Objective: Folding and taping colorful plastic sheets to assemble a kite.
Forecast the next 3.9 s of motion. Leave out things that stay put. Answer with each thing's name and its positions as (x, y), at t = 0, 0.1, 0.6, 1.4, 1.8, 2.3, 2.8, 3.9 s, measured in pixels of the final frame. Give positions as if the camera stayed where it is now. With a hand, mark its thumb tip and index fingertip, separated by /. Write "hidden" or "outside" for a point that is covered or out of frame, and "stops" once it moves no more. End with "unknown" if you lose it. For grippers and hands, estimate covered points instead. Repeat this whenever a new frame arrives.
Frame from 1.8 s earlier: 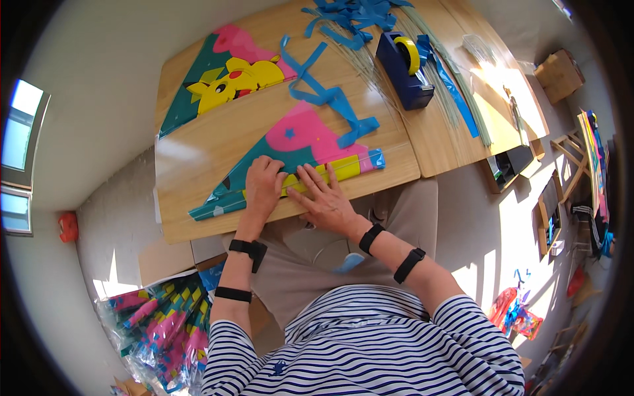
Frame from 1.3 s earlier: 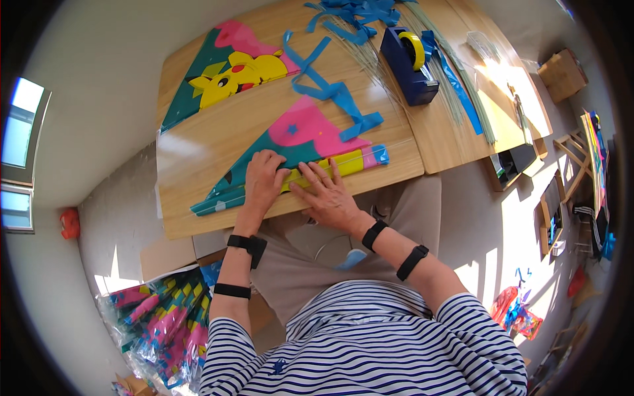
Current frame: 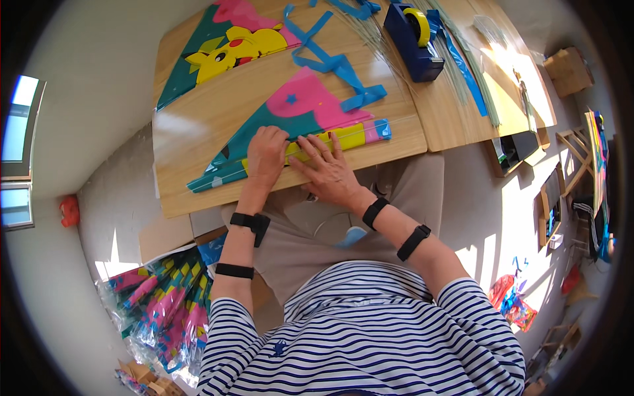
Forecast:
long blue plastic tail ribbon: (335, 64) (335, 64) (335, 64) (335, 64) (335, 64) (335, 64) (335, 64) (349, 63)

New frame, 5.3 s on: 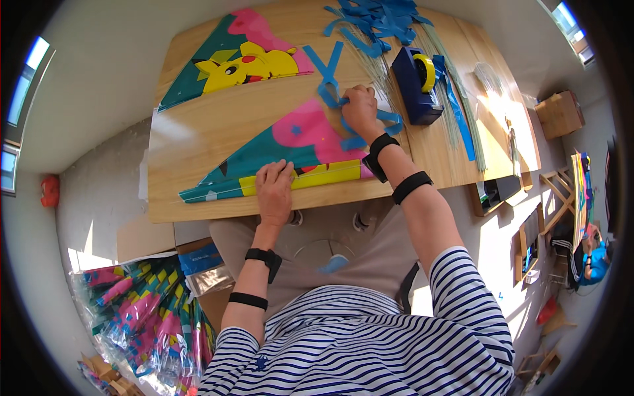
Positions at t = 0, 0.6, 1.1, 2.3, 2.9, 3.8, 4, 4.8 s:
long blue plastic tail ribbon: (339, 101) (411, 97) (441, 119) (415, 128) stops
right hand: (348, 102)/(344, 91) (451, 53)/(442, 52) (504, 94)/(501, 95) (424, 138)/(430, 124) (435, 133)/(439, 125) (431, 126)/(433, 126) (432, 124)/(436, 124) (421, 133)/(420, 134)

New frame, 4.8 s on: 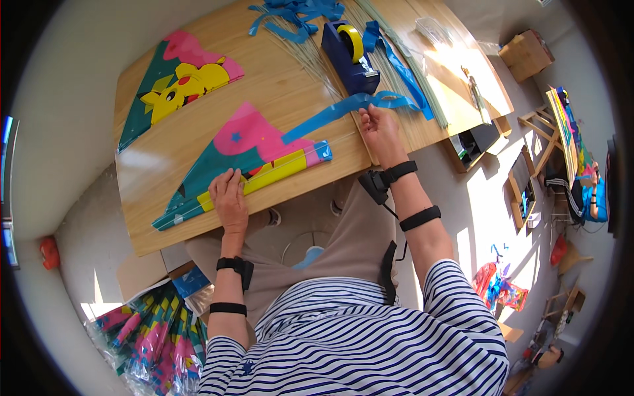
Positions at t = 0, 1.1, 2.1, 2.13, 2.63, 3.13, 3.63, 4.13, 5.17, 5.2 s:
long blue plastic tail ribbon: (359, 101) (362, 100) (373, 97) (372, 97) (233, 102) (221, 158) (223, 156) (220, 159) (195, 165) (194, 165)
right hand: (370, 105)/(369, 106) (372, 89)/(376, 90) (419, 65)/(424, 66) (417, 62)/(421, 64) (205, 139)/(196, 132) (279, 141)/(276, 132) (287, 140)/(284, 126) (257, 174)/(263, 145) (251, 189)/(257, 149) (251, 189)/(257, 149)

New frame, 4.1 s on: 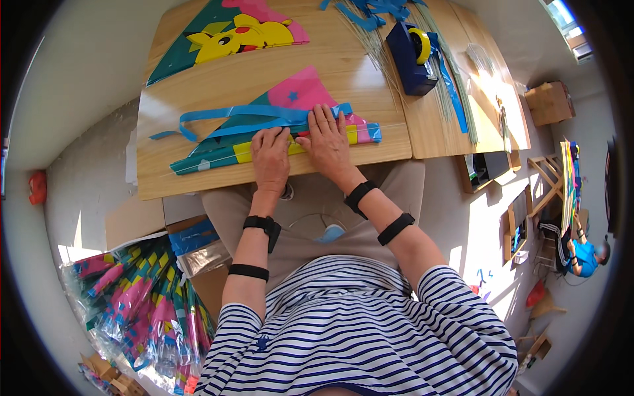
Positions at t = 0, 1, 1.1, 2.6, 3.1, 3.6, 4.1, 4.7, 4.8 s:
long blue plastic tail ribbon: (263, 115) (238, 114) (236, 113) (270, 128) (266, 131) stops
left hand: (288, 144)/(286, 130) (280, 119)/(280, 106) (281, 118)/(281, 107) (262, 136)/(255, 130) (258, 144)/(251, 136) (253, 132)/(247, 132) (255, 141)/(246, 137) stops
right hand: (299, 139)/(312, 112) (290, 152)/(306, 114) stops

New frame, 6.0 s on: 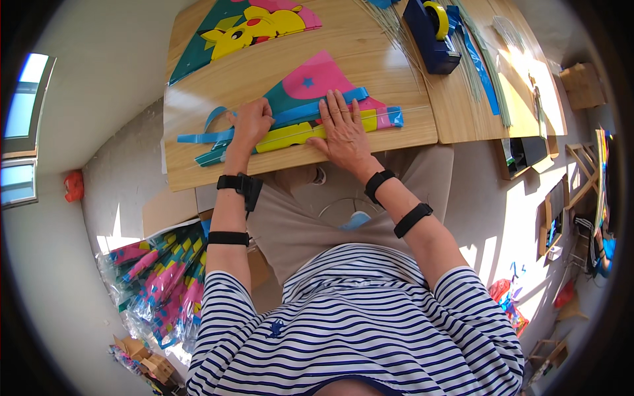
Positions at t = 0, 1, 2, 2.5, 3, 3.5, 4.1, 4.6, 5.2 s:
long blue plastic tail ribbon: (282, 117) (285, 116) (280, 119) (273, 121) (273, 121) (274, 119) (265, 122) (246, 125) (248, 128)
left hand: (272, 120)/(268, 118) (274, 119)/(274, 117) (249, 121)/(249, 114) (303, 139)/(294, 115) (301, 138)/(295, 115) (301, 138)/(294, 116) (307, 137)/(298, 114) (315, 133)/(303, 111) (318, 132)/(305, 110)
right hand: (308, 141)/(324, 100) (309, 141)/(319, 103) (309, 140)/(320, 103) (311, 140)/(320, 103) (312, 138)/(323, 101) (336, 122)/(359, 90) (345, 115)/(363, 86) (260, 136)/(246, 114) (263, 127)/(257, 123)

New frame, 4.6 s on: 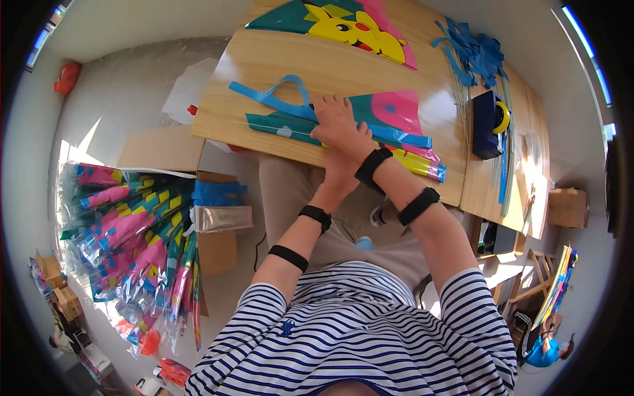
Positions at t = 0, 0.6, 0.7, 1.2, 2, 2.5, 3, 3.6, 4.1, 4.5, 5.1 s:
long blue plastic tail ribbon: (309, 112) (306, 115) (307, 112) (305, 114) (310, 101) (341, 99) (383, 117) (379, 130) stops
left hand: (367, 153)/(367, 129) (371, 154)/(370, 129) (373, 155)/(370, 130) (368, 151)/(366, 128) (373, 159)/(369, 138) (365, 153)/(367, 132) (364, 152)/(366, 130) (361, 151)/(362, 132) (361, 152)/(363, 131) (360, 150)/(362, 130) (353, 148)/(347, 125)
right hand: (317, 129)/(314, 102) (321, 122)/(316, 115) (320, 121)/(316, 117) (317, 118)/(314, 111) (305, 115)/(312, 99) (345, 97)/(347, 94) (398, 113)/(399, 111) (397, 134)/(407, 130) (395, 139)/(408, 135) stops

